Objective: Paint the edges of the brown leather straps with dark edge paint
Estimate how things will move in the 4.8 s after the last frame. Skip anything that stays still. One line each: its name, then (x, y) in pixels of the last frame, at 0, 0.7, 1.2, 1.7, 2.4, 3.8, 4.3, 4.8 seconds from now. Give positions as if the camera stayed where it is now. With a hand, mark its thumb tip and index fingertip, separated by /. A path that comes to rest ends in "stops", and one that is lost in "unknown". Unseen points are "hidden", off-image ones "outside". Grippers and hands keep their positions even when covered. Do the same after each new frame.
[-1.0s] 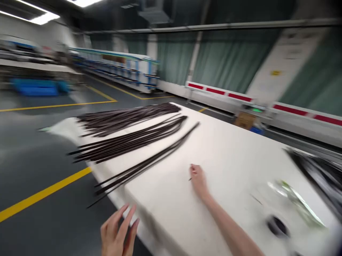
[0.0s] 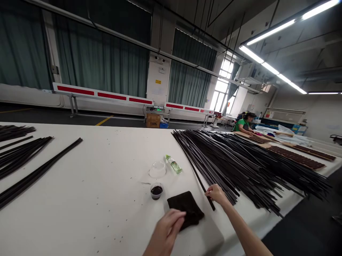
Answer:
brown leather strap: (194, 171) (179, 201) (131, 213) (131, 195) (128, 207) (136, 201) (134, 200) (135, 204)
thin metal paint applicator: hidden hidden hidden hidden (171, 180) (163, 185) (165, 181) (150, 198)
right hand: (205, 189)/(207, 190) (188, 162)/(185, 164) (153, 129)/(152, 136) unknown

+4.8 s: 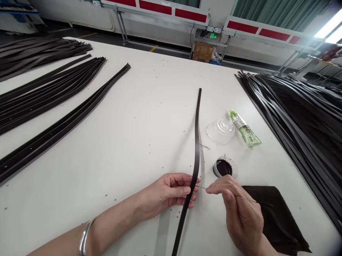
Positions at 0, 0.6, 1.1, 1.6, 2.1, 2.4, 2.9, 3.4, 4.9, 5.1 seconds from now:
thin metal paint applicator: (231, 195) (227, 195) (228, 195) (227, 196) (227, 195) (227, 197) (228, 183) (234, 164) (252, 172) (249, 188)
left hand: (193, 190)/(200, 183) (193, 191)/(199, 184) (193, 191)/(200, 185) (194, 191)/(200, 185) (194, 191)/(201, 185) (193, 191)/(200, 185) (194, 191)/(201, 183) (194, 201)/(199, 196) (194, 193)/(198, 185) (194, 196)/(199, 187)
right hand: (225, 195)/(213, 196) (221, 193)/(209, 194) (219, 194)/(207, 195) (218, 194)/(206, 195) (218, 193)/(205, 193) (217, 193)/(206, 194) (220, 181)/(216, 179) (223, 158)/(223, 153) (254, 167)/(237, 177) (241, 184)/(225, 191)

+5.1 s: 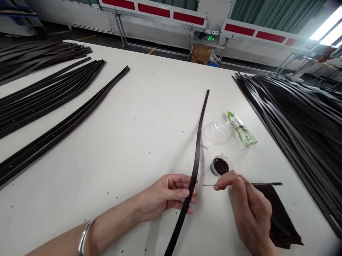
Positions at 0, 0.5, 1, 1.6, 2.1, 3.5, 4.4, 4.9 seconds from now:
thin metal paint applicator: (242, 184) (226, 198) (224, 200) (223, 201) (223, 200) (238, 160) (244, 172) (229, 201)
right hand: (234, 180)/(220, 188) (217, 195)/(206, 199) (213, 195)/(201, 198) (212, 196)/(199, 199) (212, 196)/(199, 197) (234, 160)/(226, 166) (243, 171)/(230, 177) (218, 197)/(206, 200)

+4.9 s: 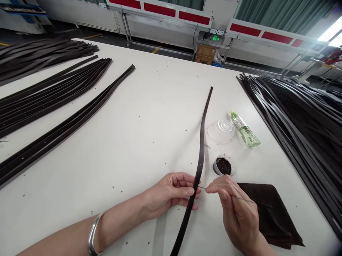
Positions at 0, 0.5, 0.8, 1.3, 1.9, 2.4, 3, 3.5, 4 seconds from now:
brown leather strap: (200, 166) (201, 166) (201, 166) (201, 165) (201, 165) (200, 165) (212, 174) (204, 162) (203, 162)
thin metal paint applicator: (233, 197) (231, 197) (229, 198) (229, 198) (228, 199) (238, 199) (241, 186) (242, 161) (237, 161)
left hand: (197, 192)/(198, 185) (197, 192)/(198, 186) (198, 191)/(198, 186) (199, 191)/(199, 187) (198, 191)/(200, 187) (197, 190)/(199, 185) (200, 205)/(204, 200) (198, 192)/(200, 188) (198, 192)/(200, 188)
right hand: (222, 193)/(210, 196) (219, 192)/(207, 196) (217, 193)/(205, 196) (216, 193)/(204, 196) (216, 193)/(203, 194) (226, 193)/(211, 192) (220, 171)/(227, 169) (236, 159)/(228, 166) (231, 160)/(226, 168)

